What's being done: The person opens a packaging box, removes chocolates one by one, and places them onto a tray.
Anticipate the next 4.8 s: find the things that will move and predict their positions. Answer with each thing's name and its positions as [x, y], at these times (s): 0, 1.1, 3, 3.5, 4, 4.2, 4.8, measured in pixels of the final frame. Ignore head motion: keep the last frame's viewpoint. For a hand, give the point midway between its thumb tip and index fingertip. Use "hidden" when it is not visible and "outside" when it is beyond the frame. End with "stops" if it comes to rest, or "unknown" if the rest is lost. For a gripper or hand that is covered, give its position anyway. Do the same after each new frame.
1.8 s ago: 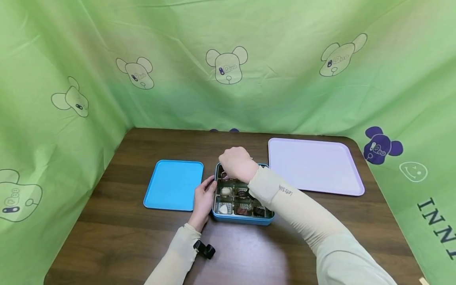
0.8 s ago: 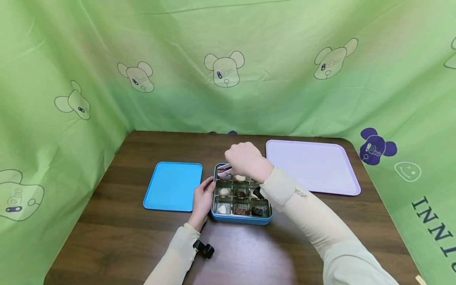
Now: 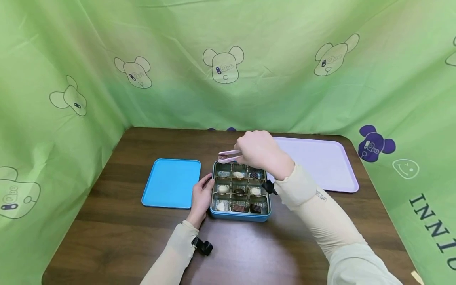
small pink tongs: [231, 156] [269, 139] [283, 147] [284, 148] [284, 150] [284, 150] [286, 142]
brown rectangular chocolate: [224, 157] [259, 138] [276, 148] stops
right hand: [250, 157] [286, 142] [300, 145] [300, 148] [302, 152] [302, 152] [301, 146]

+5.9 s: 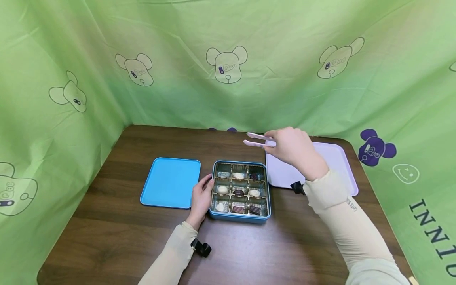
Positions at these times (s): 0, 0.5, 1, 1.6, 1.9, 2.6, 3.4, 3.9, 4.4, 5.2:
small pink tongs: [260, 140] [248, 160] [246, 169] [244, 172] [242, 173] [239, 173] stops
right hand: [277, 142] [265, 161] [263, 170] [263, 175] [261, 172] [256, 171] [252, 172] stops

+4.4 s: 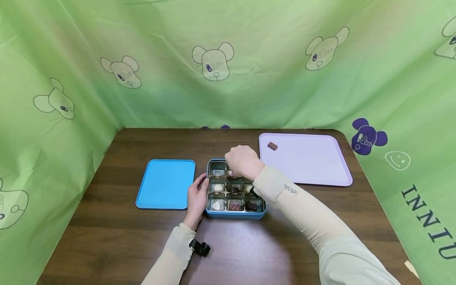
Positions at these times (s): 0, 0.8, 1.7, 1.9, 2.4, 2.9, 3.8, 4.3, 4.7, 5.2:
small pink tongs: [229, 172] [230, 172] [230, 172] [231, 173] [233, 172] [237, 163] [270, 141] [279, 145] [277, 150] [277, 151]
white oval chocolate: [230, 173] [230, 173] [230, 173] [231, 173] [231, 172] [232, 166] [261, 142] [271, 145] [270, 151] [270, 152]
right hand: [244, 170] [245, 170] [245, 170] [245, 170] [247, 170] [254, 162] [284, 146] [294, 147] [293, 151] [293, 152]

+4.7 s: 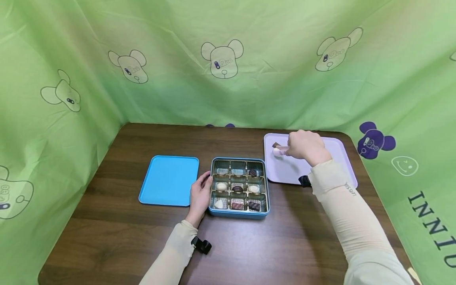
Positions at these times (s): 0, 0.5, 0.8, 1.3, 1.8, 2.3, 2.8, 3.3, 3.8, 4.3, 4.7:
small pink tongs: [283, 150] [283, 152] [282, 153] [283, 153] [273, 146] [263, 166] [258, 169] [255, 170] stops
right hand: [299, 152] [299, 153] [300, 154] [302, 155] [293, 152] [283, 167] [278, 169] [273, 170] [270, 171] stops

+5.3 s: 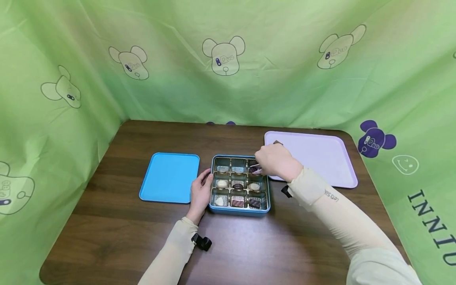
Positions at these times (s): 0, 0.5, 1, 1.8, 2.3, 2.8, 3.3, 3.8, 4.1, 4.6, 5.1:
small pink tongs: [256, 169] [258, 166] [264, 159] [289, 146] [290, 154] [287, 159] [286, 160] [285, 160] [288, 151] [277, 146] [253, 157]
dark square chocolate: [253, 169] [254, 166] [257, 158] [279, 144] [282, 152] [279, 159] stops
right hand: [275, 169] [278, 167] [286, 161] [307, 152] [306, 158] [303, 162] [303, 162] [304, 163] [307, 157] [298, 152] [272, 159]

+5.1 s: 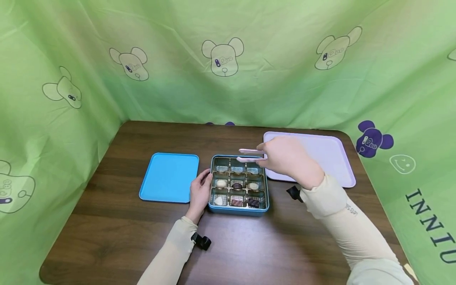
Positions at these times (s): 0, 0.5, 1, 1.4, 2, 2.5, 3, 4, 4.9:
small pink tongs: [252, 156] [236, 172] [230, 179] [227, 180] [225, 181] [221, 181] stops
right hand: [271, 158] [255, 174] [252, 181] [248, 182] [245, 180] [239, 179] stops

